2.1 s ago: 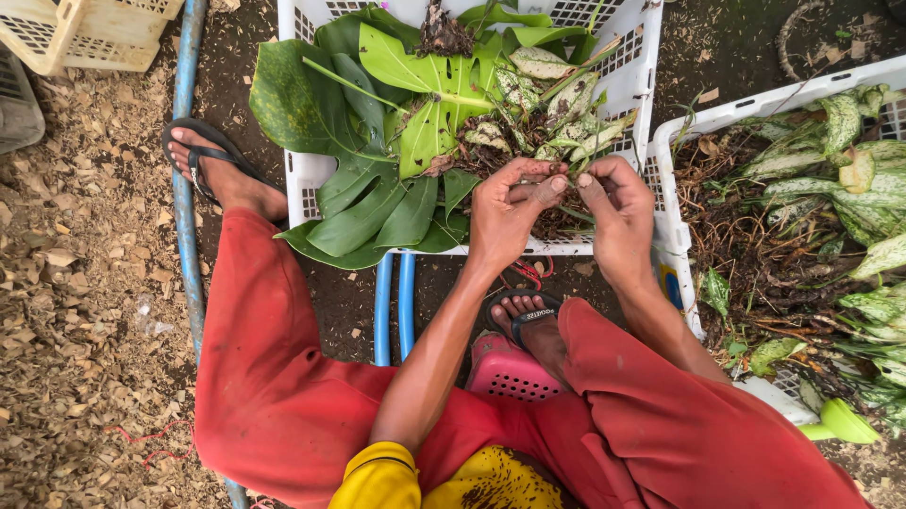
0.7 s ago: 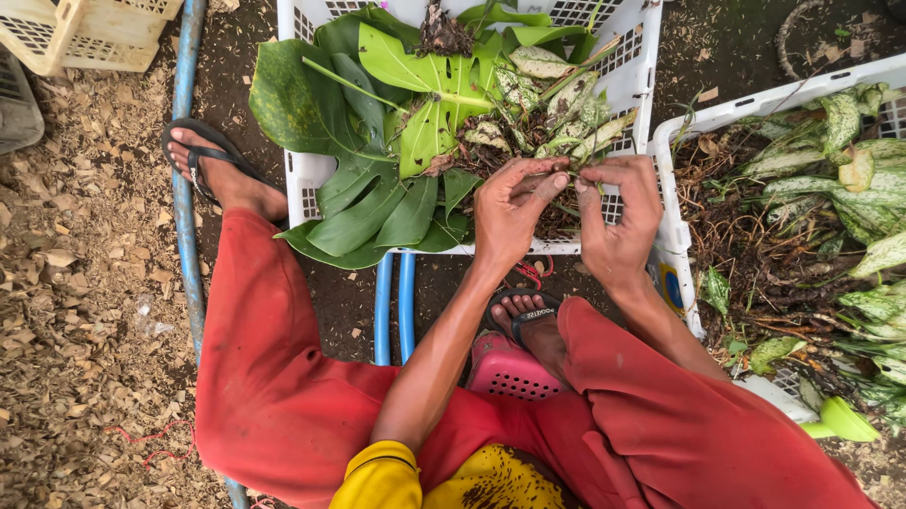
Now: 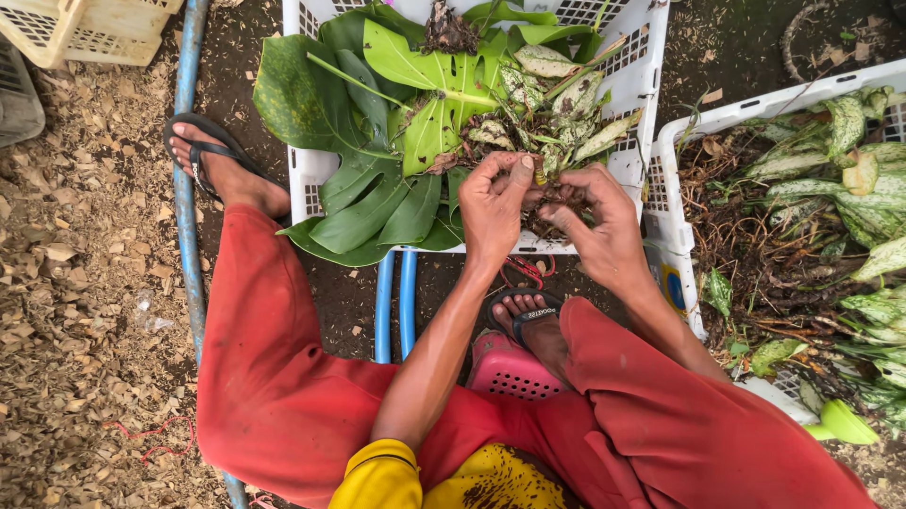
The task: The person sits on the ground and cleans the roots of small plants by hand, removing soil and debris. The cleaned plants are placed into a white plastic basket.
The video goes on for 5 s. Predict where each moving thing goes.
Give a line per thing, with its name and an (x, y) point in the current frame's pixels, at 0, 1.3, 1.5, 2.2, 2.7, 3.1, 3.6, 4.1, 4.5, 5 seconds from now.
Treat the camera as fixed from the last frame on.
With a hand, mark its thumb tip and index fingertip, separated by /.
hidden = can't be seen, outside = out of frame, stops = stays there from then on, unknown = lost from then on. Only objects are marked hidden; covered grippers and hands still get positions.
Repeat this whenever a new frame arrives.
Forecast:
small plant with a speckled leaf and knobby root stem: (539, 185) (544, 211) (546, 201) (550, 178) (548, 181) (565, 186) (568, 187) (555, 197) (551, 196) (566, 189)
left hand: (529, 163)/(535, 164) (530, 213)/(520, 204) (529, 198)/(523, 191) (537, 178)/(534, 181) (532, 175)/(527, 172) (548, 177)/(550, 162) (552, 181)/(551, 160) (540, 187)/(540, 180) (544, 178)/(536, 175) (555, 190)/(546, 168)
right hand: (555, 208)/(562, 187) (569, 221)/(562, 201) (574, 213)/(567, 194) (574, 201)/(574, 198) (561, 205)/(565, 199) (568, 210)/(582, 201) (571, 210)/(586, 200) (565, 215)/(570, 206) (564, 212)/(567, 202) (587, 192)/(582, 187)

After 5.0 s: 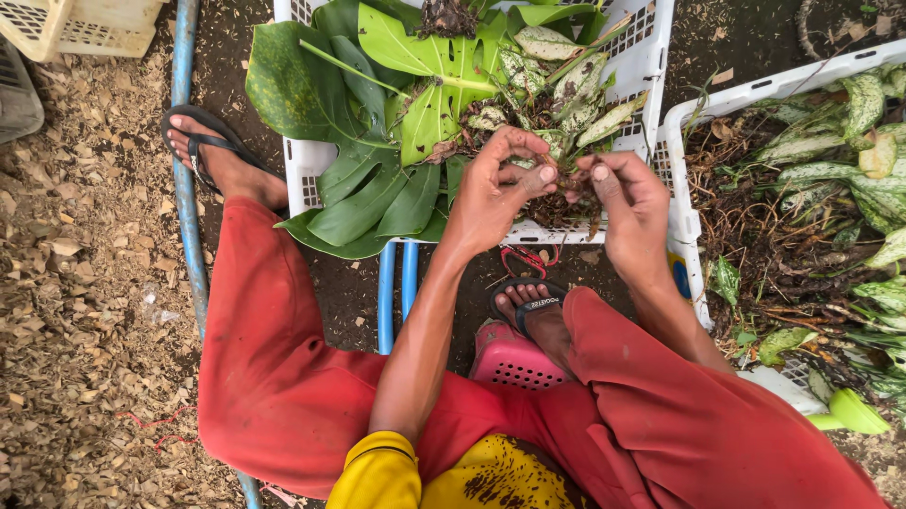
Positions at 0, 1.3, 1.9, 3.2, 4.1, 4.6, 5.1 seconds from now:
left hand: (553, 174)/(544, 151) (545, 170)/(540, 152) (566, 191)/(558, 176) (560, 166)/(561, 155) (558, 168)/(557, 168) (551, 168)/(552, 169) (556, 171)/(544, 162)
right hand: (587, 176)/(582, 170) (589, 178)/(602, 179) (572, 194)/(582, 188) (576, 187)/(586, 175) (583, 184)/(584, 176) (569, 191)/(561, 187) (585, 183)/(577, 175)

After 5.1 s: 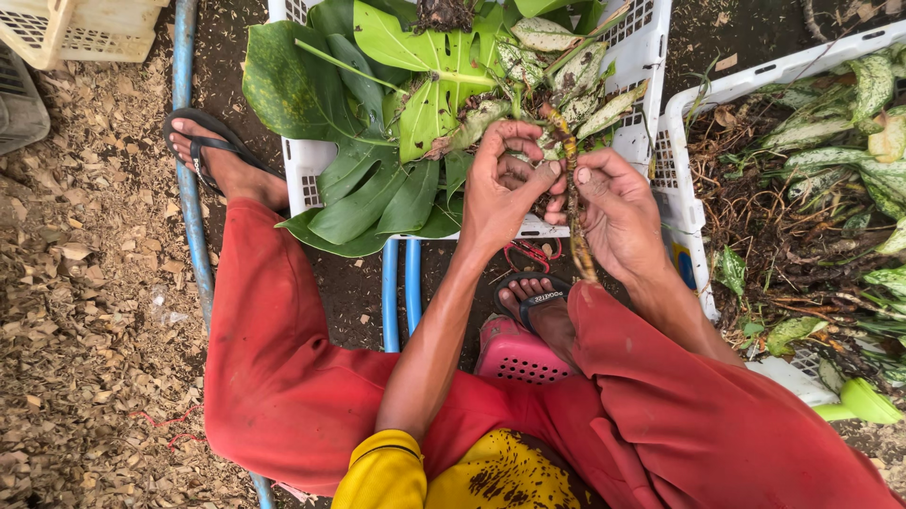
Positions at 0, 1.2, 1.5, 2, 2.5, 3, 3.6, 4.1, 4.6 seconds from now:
small plant with a speckled leaf and knobby root stem: (571, 173) (568, 150) (560, 151) (554, 155) (558, 151) (556, 155) (550, 154) (569, 157) (572, 168)
left hand: (553, 163)/(542, 155) (558, 161)/(554, 153) (548, 158)/(551, 146) (545, 162)/(547, 161) (548, 159)/(546, 159) (547, 166)/(549, 156) (554, 162)/(552, 142) (569, 176)/(560, 162) (563, 175)/(556, 148)
right hand: (584, 174)/(575, 167) (569, 183)/(580, 164) (566, 184)/(575, 164) (560, 187)/(572, 168) (562, 185)/(569, 163) (565, 183)/(569, 161) (566, 179)/(569, 170) (590, 164)/(593, 155) (586, 174)/(590, 159)

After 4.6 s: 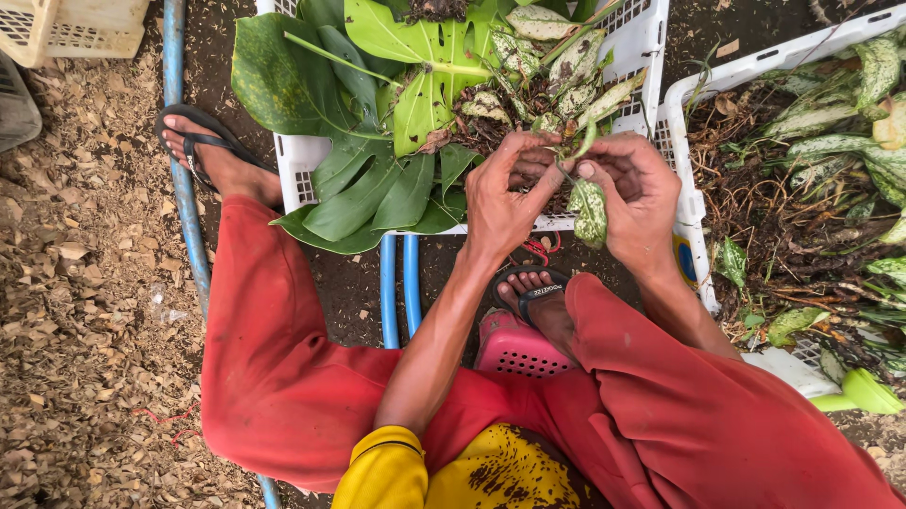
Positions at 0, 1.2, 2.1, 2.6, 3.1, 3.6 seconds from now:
small plant with a speckled leaf and knobby root stem: (572, 161) (585, 171) (564, 176) (568, 177) (549, 160) (601, 153)
left hand: (563, 168)/(555, 140) (566, 181)/(565, 164) (570, 168)/(559, 157) (562, 162)/(560, 157) (549, 148)/(557, 145) (580, 184)/(590, 167)
right hand: (586, 167)/(590, 151) (596, 159)/(595, 153) (595, 156)/(601, 151) (594, 152)/(596, 150) (568, 183)/(563, 155) (638, 137)/(640, 146)

